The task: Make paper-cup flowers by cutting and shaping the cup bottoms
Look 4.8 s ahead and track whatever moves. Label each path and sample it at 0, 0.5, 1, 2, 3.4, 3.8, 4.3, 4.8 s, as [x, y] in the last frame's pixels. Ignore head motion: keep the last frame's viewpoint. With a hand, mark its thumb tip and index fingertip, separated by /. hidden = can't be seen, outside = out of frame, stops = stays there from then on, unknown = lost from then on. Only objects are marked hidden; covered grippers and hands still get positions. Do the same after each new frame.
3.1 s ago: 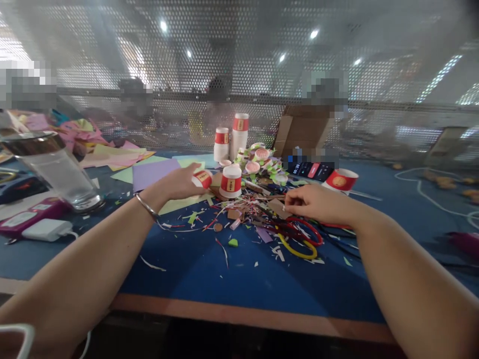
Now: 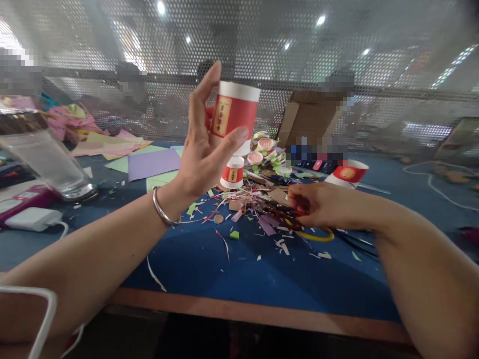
red and white paper cup: hidden [235, 49] [240, 113] [246, 181] [253, 191] [254, 184] [258, 178] [258, 177]
scissors with yellow and red handles: [301, 220] [307, 198] [305, 179] [288, 182] [290, 186] [290, 180] [293, 172] [295, 173]
right hand: [303, 221]/[298, 212] [312, 202]/[309, 193] [295, 179]/[296, 168] [279, 168]/[280, 175] [269, 177]/[270, 182] [266, 181]/[279, 172] [271, 180]/[285, 165] [272, 182]/[286, 163]

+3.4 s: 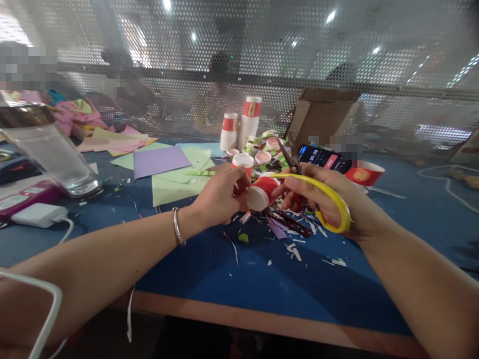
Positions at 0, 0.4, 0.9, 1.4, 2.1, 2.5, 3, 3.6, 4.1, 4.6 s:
red and white paper cup: [265, 192] [265, 185] [271, 179] [270, 178] [251, 147] [250, 146] [252, 150] [257, 144] [267, 150] [272, 162]
scissors with yellow and red handles: [308, 189] [306, 183] [309, 174] [313, 175] [294, 205] [293, 205] [292, 207] [296, 208] [296, 204] [294, 212]
left hand: [245, 198]/[246, 190] [240, 186]/[242, 183] [247, 175]/[243, 176] [262, 183]/[254, 178] [246, 173]/[227, 150] [247, 171]/[225, 149] [249, 174]/[229, 154] [250, 173]/[240, 146] [258, 179]/[250, 147] [270, 188]/[249, 166]
right hand: [284, 179]/[283, 184] [280, 183]/[292, 174] [284, 182]/[300, 166] [286, 184]/[301, 164] [265, 211]/[265, 201] [263, 206]/[259, 204] [259, 205]/[255, 203] [258, 205]/[265, 210] [266, 195]/[275, 213] [263, 190]/[270, 213]

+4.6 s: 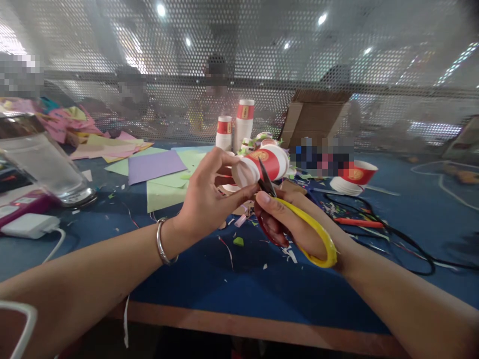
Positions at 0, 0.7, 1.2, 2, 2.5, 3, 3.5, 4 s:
red and white paper cup: [262, 166] [267, 173] [268, 171] [268, 156] [267, 160] [266, 169] [265, 170] [268, 167]
left hand: [261, 191]/[240, 170] [266, 201]/[241, 180] [266, 202]/[246, 172] [248, 193]/[253, 171] [250, 173]/[237, 166] [257, 185]/[242, 176] [258, 193]/[248, 175] [259, 187]/[240, 164]
right hand: [254, 194]/[263, 216] [256, 193]/[268, 227] [254, 195]/[264, 225] [253, 201]/[269, 231] [248, 208]/[270, 234] [248, 204]/[267, 232] [251, 201]/[267, 232] [250, 198]/[268, 229]

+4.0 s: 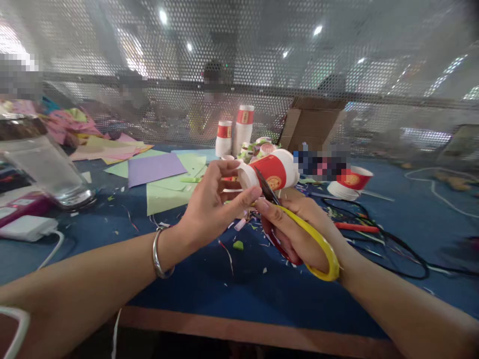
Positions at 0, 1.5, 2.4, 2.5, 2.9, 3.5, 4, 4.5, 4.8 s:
left hand: [261, 192]/[241, 169] [256, 182]/[246, 181] [259, 196]/[247, 173] [258, 196]/[247, 175] [255, 197]/[249, 172] [259, 190]/[242, 159] [261, 196]/[248, 181] [258, 199]/[249, 176] [256, 200]/[253, 170]
right hand: [252, 203]/[269, 233] [250, 206]/[268, 236] [250, 207]/[267, 239] [247, 207]/[264, 237] [247, 208]/[265, 238] [253, 201]/[268, 235] [247, 210]/[264, 237] [250, 208]/[266, 242] [247, 213]/[266, 241]

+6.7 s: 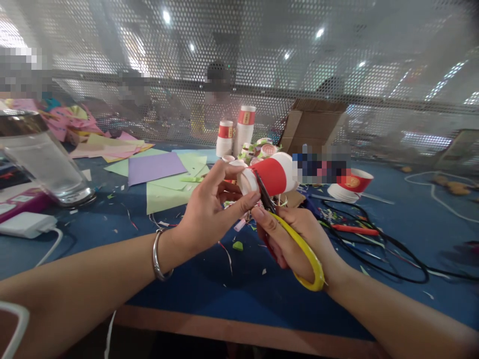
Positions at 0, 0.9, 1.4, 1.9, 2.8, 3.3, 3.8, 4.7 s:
red and white paper cup: [271, 177] [272, 182] [271, 181] [305, 216] [305, 216] [305, 216] [299, 211] [302, 208]
scissors with yellow and red handles: [281, 231] [285, 233] [287, 230] [288, 227] [268, 256] [262, 255] stops
white paper cup bottom: hidden hidden hidden [248, 189] [210, 172] [218, 178] stops
left hand: [260, 199]/[249, 179] [259, 206]/[252, 184] [260, 203]/[250, 184] [258, 205]/[251, 184] [205, 159]/[217, 162] [213, 162]/[225, 167] stops
right hand: [247, 211]/[265, 241] [248, 208]/[264, 240] [250, 205]/[266, 238] [252, 200]/[267, 239] [247, 252]/[255, 240] [261, 259]/[255, 248] [295, 212]/[290, 200] [304, 208]/[299, 189]

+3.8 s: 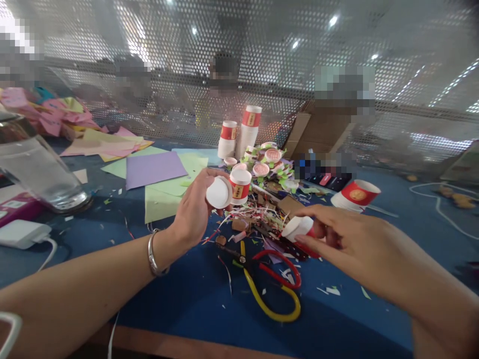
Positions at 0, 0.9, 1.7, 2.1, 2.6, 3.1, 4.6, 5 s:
red and white paper cup: [303, 228] [306, 225] [291, 219] [371, 186] [364, 187] [361, 196] stops
left hand: [214, 177]/[226, 181] [214, 176]/[224, 180] [216, 178]/[226, 182] [214, 174]/[226, 181] [216, 174]/[226, 180] [216, 172]/[226, 180] [248, 199]/[235, 166] [244, 190]/[242, 156]
right hand: [300, 234]/[295, 217] [309, 227]/[305, 204] [310, 228]/[310, 230] [383, 191]/[393, 194] [381, 185]/[390, 186] [376, 181]/[380, 182] [264, 284]/[258, 273] [272, 281]/[254, 268]

